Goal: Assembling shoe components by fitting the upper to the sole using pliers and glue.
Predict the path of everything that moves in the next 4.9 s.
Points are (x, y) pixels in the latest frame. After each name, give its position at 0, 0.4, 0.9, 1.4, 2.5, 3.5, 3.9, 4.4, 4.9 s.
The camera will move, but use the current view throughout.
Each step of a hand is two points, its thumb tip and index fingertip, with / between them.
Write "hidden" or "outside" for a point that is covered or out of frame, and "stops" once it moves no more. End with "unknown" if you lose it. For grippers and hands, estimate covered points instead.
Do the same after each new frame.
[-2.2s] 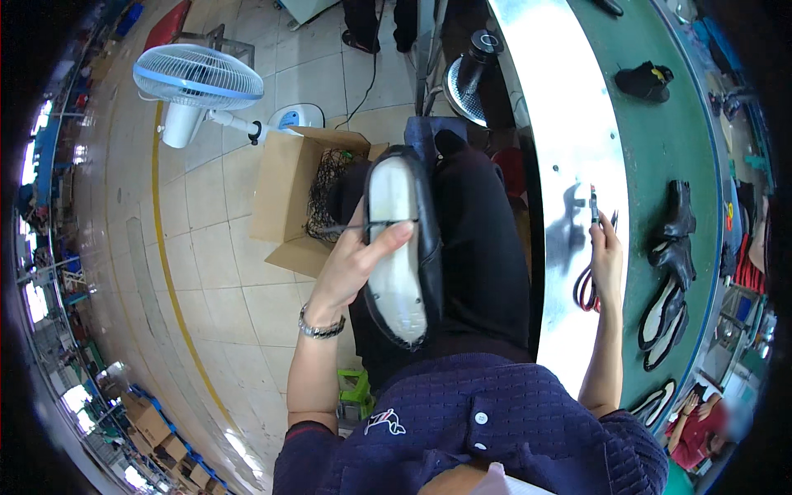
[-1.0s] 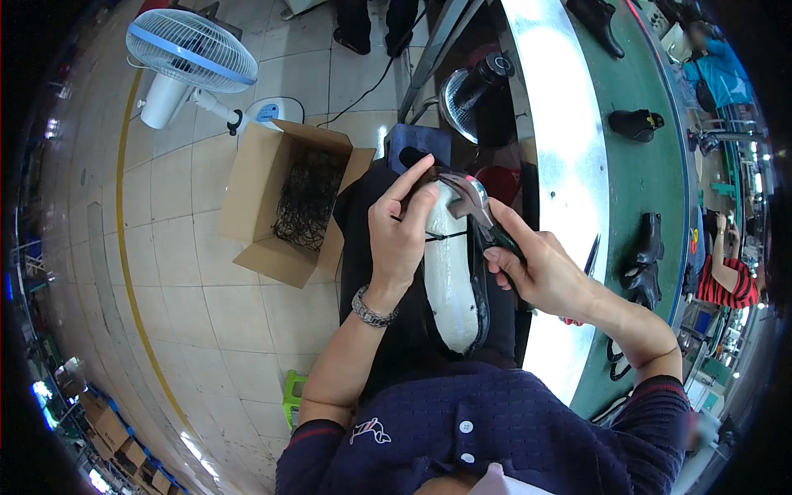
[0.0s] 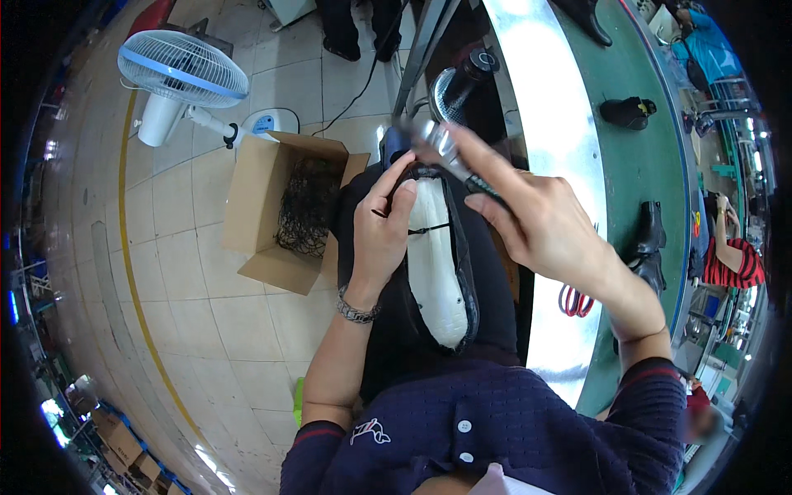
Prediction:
black ankle boot with white insole: (438, 257) (438, 252) (425, 255) (426, 256) (427, 249) (413, 251) (461, 217) (458, 160) (463, 165)
green-handled lasting pliers: (460, 167) (496, 132) (450, 179) (542, 173) (561, 209) (561, 209) (561, 209) (572, 207) (556, 181)
red-handled scissors: (579, 282) (579, 282) (579, 282) (579, 282) (517, 316) (576, 280) (585, 279) stops
thin black tie band: (428, 228) (428, 228) (428, 228) (428, 228) (435, 230) (259, 217) hidden hidden hidden
left hand: (411, 181)/(412, 155) (412, 182)/(413, 155) (403, 179)/(405, 153) (412, 161)/(416, 150) (401, 218)/(398, 214) (257, 220)/(225, 205) (511, 232)/(506, 182) (492, 134)/(480, 124) (491, 191)/(478, 138)
right hand: (480, 207)/(454, 132) (476, 192)/(472, 118) (475, 204)/(442, 142) (528, 201)/(541, 150) (555, 351)/(498, 330) (570, 285)/(583, 275) (566, 235)/(579, 224) (575, 194)/(569, 183) (541, 191)/(520, 146)

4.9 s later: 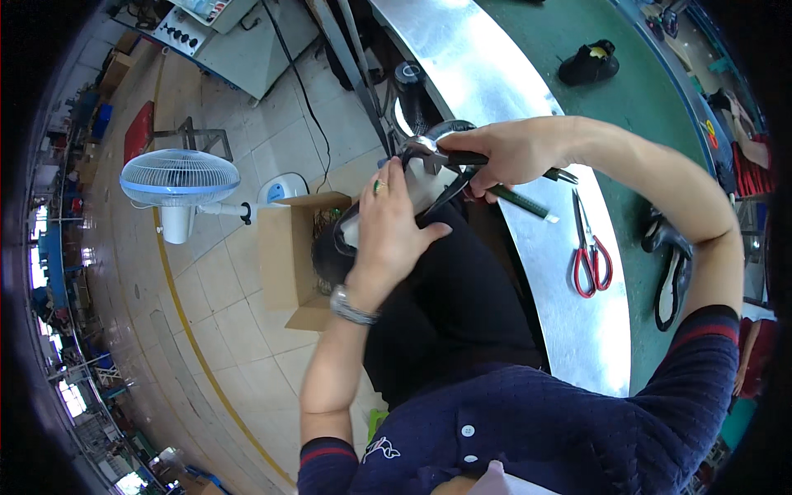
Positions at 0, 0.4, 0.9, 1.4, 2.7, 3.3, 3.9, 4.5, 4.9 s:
black ankle boot with white insole: (415, 188) (425, 195) (425, 187) (422, 187) (418, 191) (420, 187) (418, 188) (422, 219) (386, 279)
green-handled lasting pliers: (483, 173) (471, 192) (455, 159) (473, 123) (455, 220) (428, 164) (403, 181) (435, 182) (403, 293)
left hand: (433, 206)/(401, 164) (435, 221)/(409, 168) (435, 210)/(422, 168) (432, 207)/(417, 167) (393, 189)/(379, 157) (408, 218)/(386, 182) (398, 232)/(368, 194) (386, 262)/(333, 198) (344, 298)/(343, 291)
right hand: (472, 189)/(446, 151) (485, 217)/(466, 169) (472, 172)/(447, 126) (469, 156)/(454, 116) (461, 226)/(441, 195) (458, 191)/(424, 135) (429, 206)/(398, 156) (462, 205)/(439, 158) (437, 306)/(408, 254)

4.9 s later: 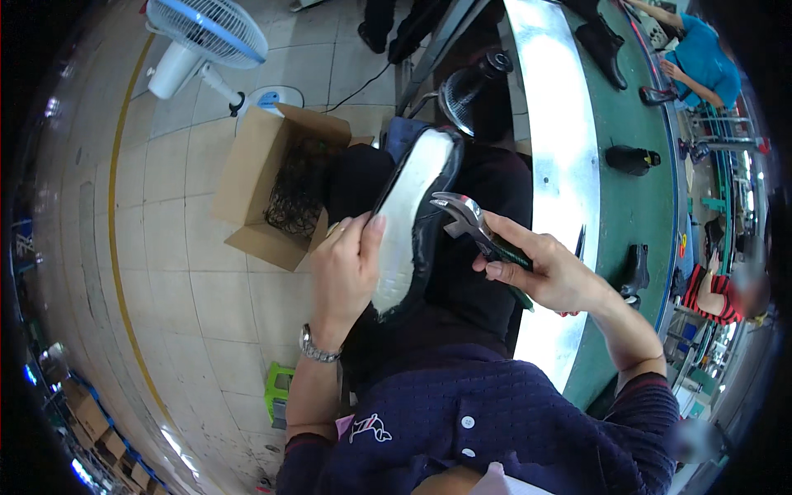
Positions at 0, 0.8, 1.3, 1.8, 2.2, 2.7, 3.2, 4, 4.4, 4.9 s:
black ankle boot with white insole: (412, 225) (437, 216) (436, 228) (432, 228) (436, 229) (434, 224) (439, 223) (435, 220) stops
green-handled lasting pliers: (485, 240) (462, 257) (435, 158) (447, 172) (445, 207) (470, 250) (458, 271) (426, 260) (414, 331) (424, 316)
left hand: (389, 224)/(378, 218) (403, 211)/(414, 190) (435, 209)/(418, 177) (435, 216)/(419, 175) (441, 234)/(418, 179) (407, 251)/(412, 203) (416, 239)/(412, 200) (432, 268)/(403, 203) (443, 299)/(403, 208) (446, 310)/(400, 207)
right hand: (494, 267)/(481, 207) (487, 280)/(449, 233) (463, 183)/(412, 135) (475, 199)/(433, 150) (466, 231)/(428, 177) (500, 262)/(453, 230) (501, 247)/(439, 259) (483, 255)/(413, 232) (461, 297)/(405, 282) (465, 315)/(411, 302)

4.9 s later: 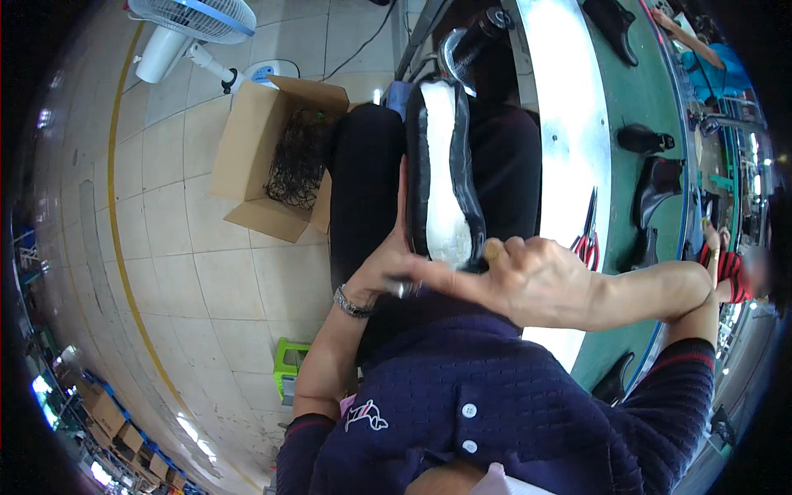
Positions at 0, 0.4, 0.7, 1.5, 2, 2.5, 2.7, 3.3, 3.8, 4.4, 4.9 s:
black ankle boot with white insole: (443, 176) (436, 173) (434, 192) (443, 187) (445, 225) (444, 246) (452, 240) (591, 139) (635, 93) stops
black ankle boot with white insole: (645, 139) (645, 139) (645, 139) (645, 139) (645, 139) (645, 139) (645, 139) (645, 139) (646, 142) (653, 184) (457, 169)
green-handled lasting pliers: (427, 285) (423, 281) (426, 153) (515, 248) (508, 272) (564, 209) (577, 212) (589, 212) (601, 213) stops
left hand: (453, 279)/(401, 168) (447, 279)/(403, 183) (437, 213)/(425, 165) (443, 263)/(412, 134) (477, 220)/(438, 165) (409, 167)/(459, 205) (424, 123)/(494, 195) (446, 116)/(479, 132) (446, 119)/(480, 135) (544, 207)/(544, 121) (454, 238)/(425, 139)
right hand: (473, 283)/(413, 270) (476, 256)/(415, 233) (474, 173)/(419, 115) (512, 263)/(500, 247) (497, 276)/(512, 298) (565, 210)/(568, 198) (556, 227)/(569, 191) (618, 180)/(606, 173) (636, 126)/(648, 132) (705, 164)/(694, 178) (547, 118)/(533, 107)

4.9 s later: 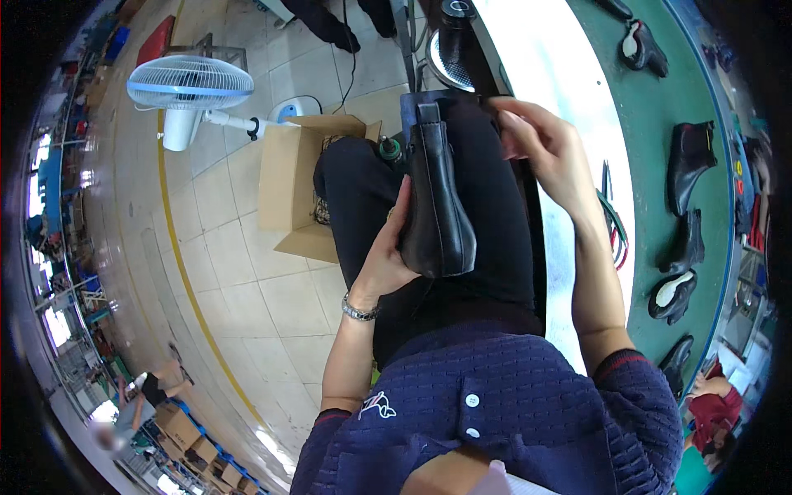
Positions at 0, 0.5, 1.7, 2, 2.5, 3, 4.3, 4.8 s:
black ankle boot with white insole: (436, 198) (363, 217) (415, 193) (415, 193) (416, 197) (419, 196) (419, 200) (432, 176)
green-handled lasting pliers: (611, 223) (587, 190) (390, 140) (403, 137) (389, 127) (342, 80) (468, 191) (549, 165)
left hand: (444, 266)/(399, 176) (335, 218)/(350, 209) (368, 129)/(370, 112) (370, 133)/(366, 112) (370, 127)/(371, 114) (372, 134)/(369, 114) (392, 210)/(398, 141) (431, 266)/(401, 165)
right hand: (511, 122)/(500, 111) (586, 199)/(594, 183) (409, 161)/(409, 114) (440, 166)/(424, 113) (453, 144)/(409, 101) (404, 127)/(349, 79) (443, 274)/(441, 196) (532, 184)/(557, 135)

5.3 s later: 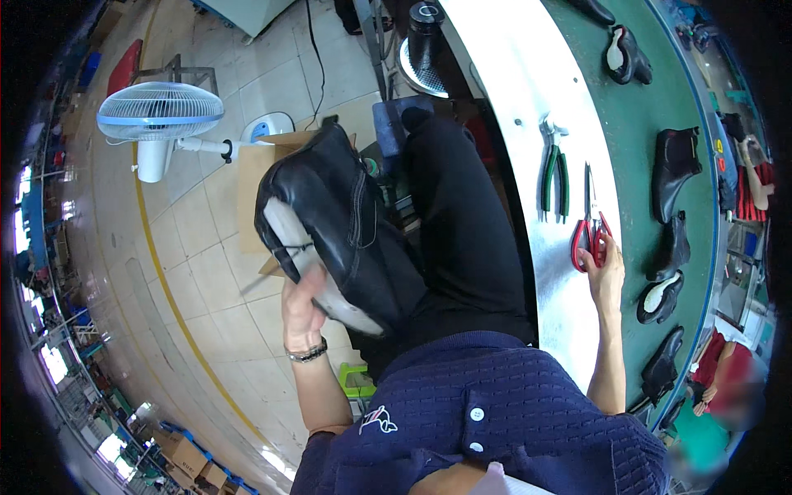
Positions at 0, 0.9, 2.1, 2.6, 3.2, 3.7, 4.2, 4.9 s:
black ankle boot with white insole: (334, 235) (385, 220) (391, 199) (391, 199) (429, 118) (409, 112) (421, 122) (415, 114)
green-handled lasting pliers: (553, 171) (553, 171) (553, 171) (553, 171) (550, 147) (537, 109) (491, 110) (487, 18)
red-handled scissors: (592, 225) (425, 259) (458, 254) (582, 203) (591, 208) stops
thin black tie band: (295, 249) (359, 187) (190, 302) hidden hidden hidden hidden hidden
left hand: (313, 266)/(316, 245) (355, 198)/(320, 174) (201, 272)/(204, 260) (233, 218)/(224, 216) (446, 127)/(428, 78) (405, 57)/(387, 68) (441, 150)/(419, 85) (441, 136)/(423, 90)
right hand: (584, 250)/(600, 234) (456, 251)/(437, 290) (455, 283)/(470, 283) (583, 227)/(599, 212) (538, 150)/(555, 134) (511, 134)/(495, 82) (490, 146)/(474, 96) (482, 76)/(470, 27)

